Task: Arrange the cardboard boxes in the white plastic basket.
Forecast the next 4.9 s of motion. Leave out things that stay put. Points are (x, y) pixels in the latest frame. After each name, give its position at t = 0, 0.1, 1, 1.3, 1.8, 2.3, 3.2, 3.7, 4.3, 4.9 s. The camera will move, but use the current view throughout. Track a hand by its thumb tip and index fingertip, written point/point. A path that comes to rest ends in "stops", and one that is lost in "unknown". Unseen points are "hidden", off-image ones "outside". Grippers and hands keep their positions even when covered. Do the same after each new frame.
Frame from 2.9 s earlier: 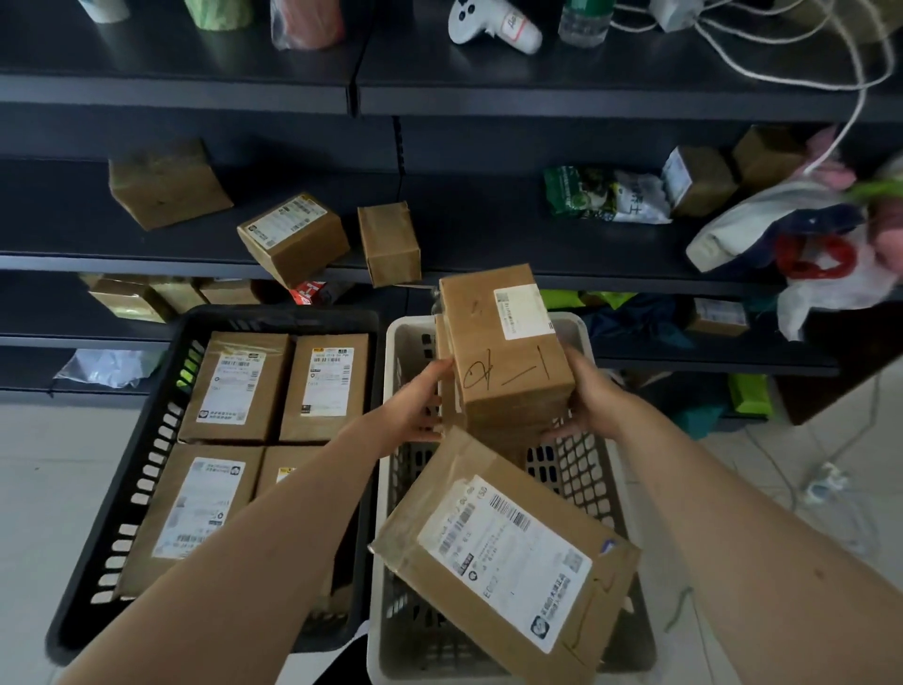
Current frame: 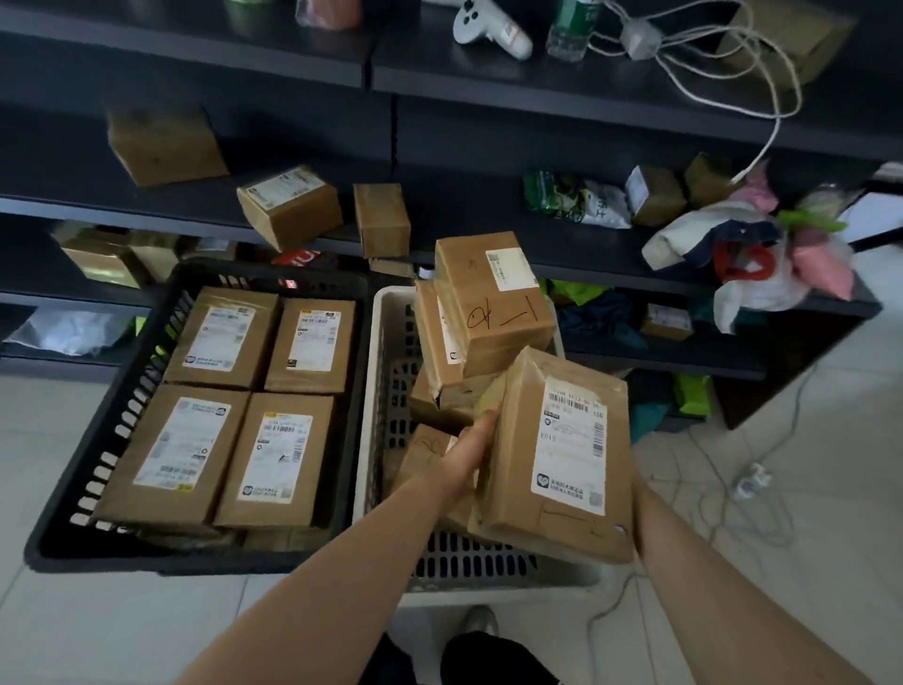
cardboard box with large label and blue mark: hidden (543, 462) (338, 464) (326, 456) (402, 428) (413, 460) stops
cardboard box with yellow tape marked 1-2: hidden hidden (451, 476) (450, 478) (499, 477) (517, 468) (516, 465) (561, 460) (588, 220) (533, 245)

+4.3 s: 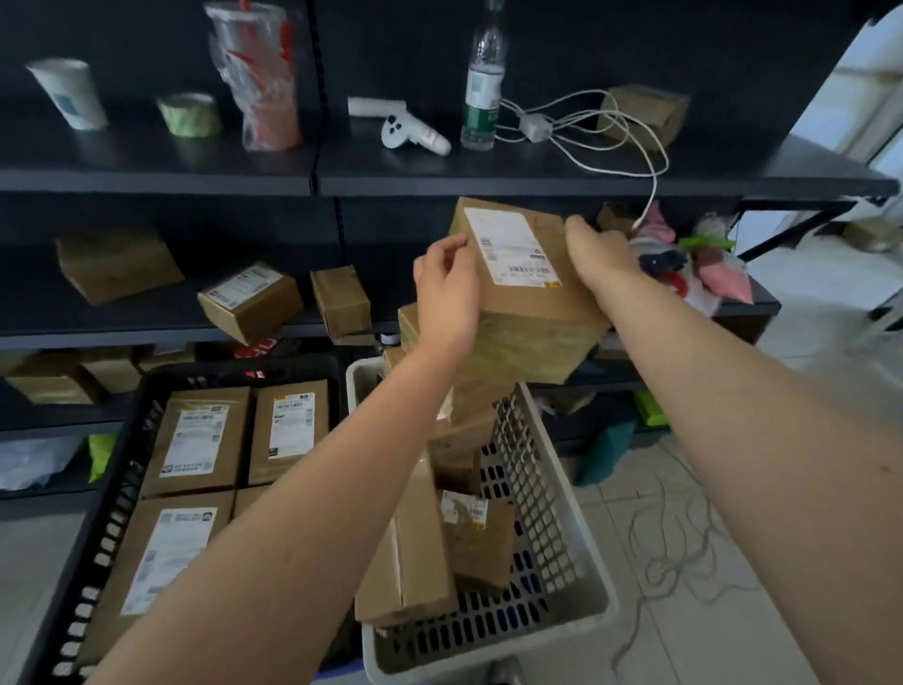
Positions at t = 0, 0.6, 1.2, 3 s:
cardboard box with large label and blue mark: (409, 551) (409, 551) (449, 508) hidden
cardboard box with yellow tape marked 1-2: (525, 287) (483, 308) stops
left hand: (463, 245)/(469, 233) (387, 359)/(381, 357) (435, 478)/(364, 455) unknown
right hand: (576, 217)/(589, 239) (573, 275)/(572, 295) (485, 499)/(521, 501) unknown

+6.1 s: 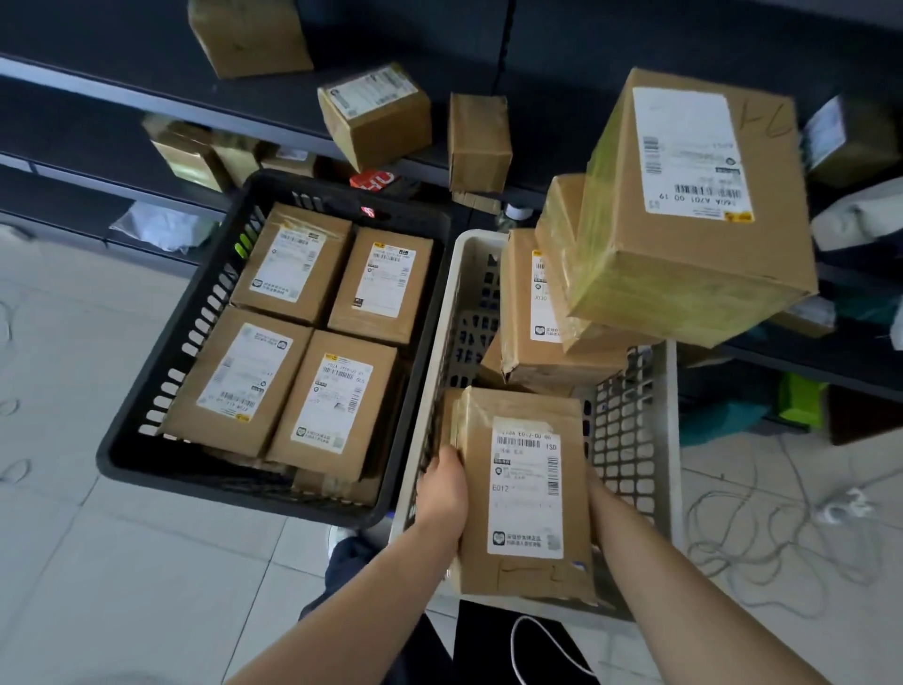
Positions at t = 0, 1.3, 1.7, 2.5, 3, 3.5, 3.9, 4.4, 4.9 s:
cardboard box with small label and black handwriting: (567, 254) (567, 254) (567, 254) (567, 254) (567, 254) (567, 254) (652, 256) (602, 449) (579, 529)
cardboard box with large label and blue mark: (522, 491) (562, 498) (564, 511) (564, 511) hidden hidden hidden hidden hidden
cardboard box with yellow tape marked 1-2: (694, 205) (694, 205) (694, 205) (818, 518) (622, 507) (634, 547) stops
left hand: (440, 446)/(467, 462) (559, 503)/(567, 499) (497, 302)/(500, 292) (773, 392)/(700, 361) (567, 481)/(546, 446) (512, 393)/(516, 374) (580, 246)/(584, 247) (583, 387)/(573, 391) (503, 355)/(489, 335)
right hand: (557, 449)/(543, 469) (594, 498)/(594, 470) (764, 331)/(731, 329) outside/(831, 415) (614, 486)/(637, 458) (685, 382)/(688, 365) (730, 257)/(703, 271) (699, 393)/(648, 423) (682, 375)/(654, 390)

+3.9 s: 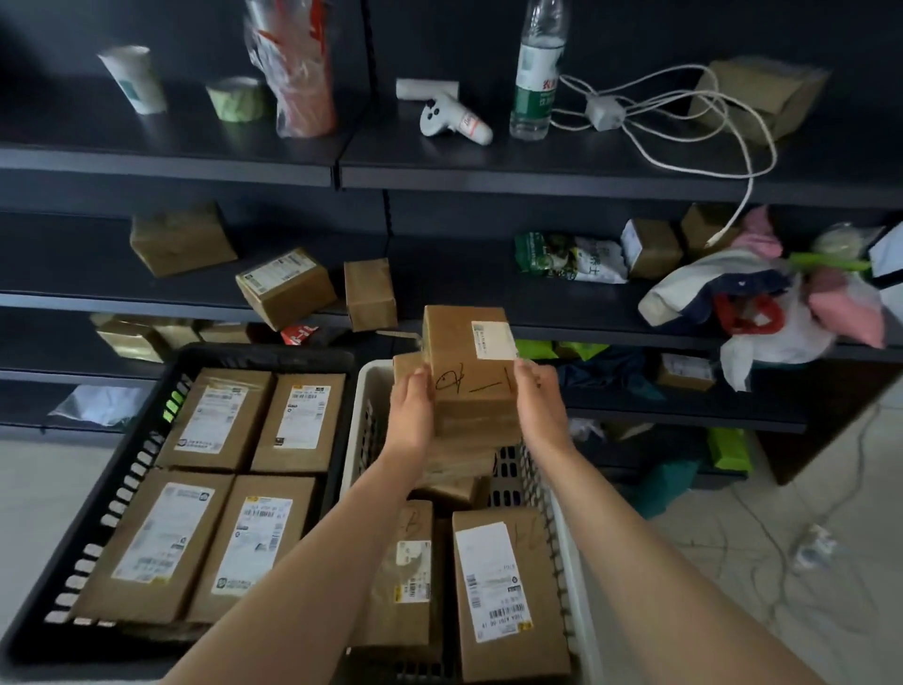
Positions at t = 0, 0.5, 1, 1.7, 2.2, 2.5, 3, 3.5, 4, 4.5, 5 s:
cardboard box with small label and black handwriting: (473, 364) (495, 533) (524, 617) stops
cardboard box with shipping label and dented side: (440, 431) (440, 431) (440, 431) (376, 409) (385, 510) (409, 568) (393, 577) stops
cardboard box with shipping label marked 2-1: (454, 483) (454, 483) (454, 483) (454, 483) (454, 483) (454, 483) (454, 483) (450, 450) (422, 455) (411, 445) (404, 428)
left hand: (419, 367)/(432, 365) (440, 478)/(436, 483) (388, 464)/(380, 449) (297, 406)/(311, 412) (348, 450)/(325, 438) (365, 487)/(357, 491) (396, 405)/(408, 413) (430, 407)/(440, 428) (381, 412)/(403, 432) (384, 418)/(383, 420) (381, 426)/(383, 434)
right hand: (522, 357)/(515, 368) (543, 463)/(515, 498) (535, 450)/(524, 468) (431, 395)/(439, 407) (410, 447)/(419, 475) (428, 476)/(442, 492) (486, 422)/(483, 434) (490, 409)/(468, 441) (455, 425)/(441, 449) (455, 425)/(430, 438) (435, 410)/(429, 420)

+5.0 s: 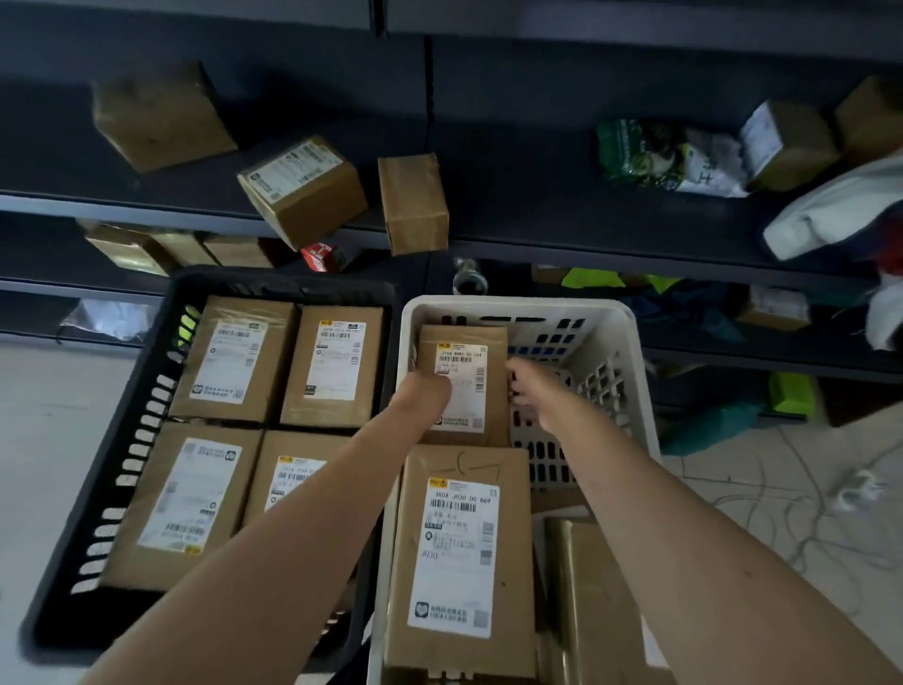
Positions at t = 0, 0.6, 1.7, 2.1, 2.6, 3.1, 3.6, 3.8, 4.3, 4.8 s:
cardboard box with small label and black handwriting: (604, 605) (604, 605) (604, 605) (604, 605) (604, 605) (604, 605) (604, 605) (608, 594) (620, 605) (611, 433)
cardboard box with shipping label and dented side: (461, 558) (460, 524) (568, 404) (568, 391) (554, 404) (556, 411) (565, 432) (565, 432) (565, 432) hidden
left hand: (437, 384)/(437, 390) (426, 486)/(418, 511) (567, 391)/(551, 362) (566, 413)/(545, 366) (553, 425)/(519, 404) (555, 445)/(554, 429) (541, 474)/(558, 478) (556, 510)/(552, 522) (617, 573)/(567, 558) (591, 401)/(533, 395)
right hand: (503, 365)/(494, 375) (520, 476)/(529, 473) (589, 384)/(600, 372) (550, 387)/(560, 365) (557, 402)/(585, 380) (550, 434)/(552, 429) (629, 436)/(624, 442) (644, 491)/(641, 503) (658, 531)/(654, 562) (638, 407)/(645, 389)

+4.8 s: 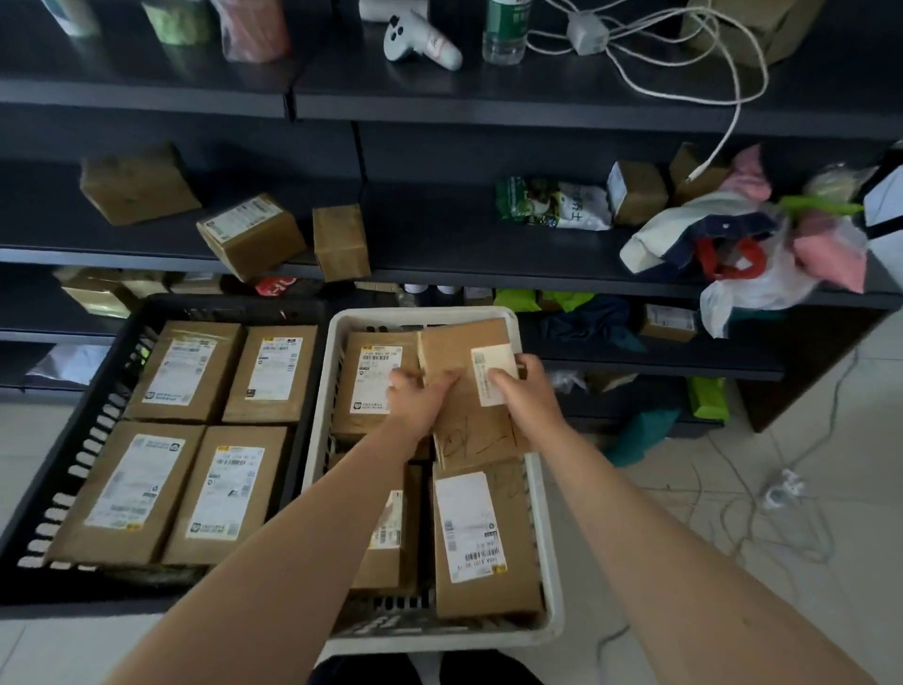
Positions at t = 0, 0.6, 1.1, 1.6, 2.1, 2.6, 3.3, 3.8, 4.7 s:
cardboard box with small label and black handwriting: (473, 393) (461, 392) (457, 383) stops
cardboard box with yellow tape marked 1-2: (485, 540) (485, 540) (493, 566) (473, 507) (475, 507) (475, 514) (471, 506) (472, 506) (463, 514)
cardboard box with torn label: (378, 534) (378, 534) (378, 534) (378, 534) (363, 514) (358, 511) (358, 511) (358, 511) (371, 509)
left hand: (453, 366)/(418, 371) (443, 414)/(440, 369) (435, 475)/(426, 458) (436, 503)/(425, 481) (375, 514)/(359, 494) (435, 521)/(425, 469) (425, 517)/(423, 474) (434, 572)/(426, 512) (404, 537)/(379, 473)
right hand: (489, 370)/(502, 361) (477, 396)/(493, 366) (484, 478)/(508, 442) (474, 498)/(504, 451) (504, 529)/(532, 548) (508, 548)/(486, 551) (518, 559)/(493, 561) (517, 537)/(511, 548) (512, 540)/(494, 540)

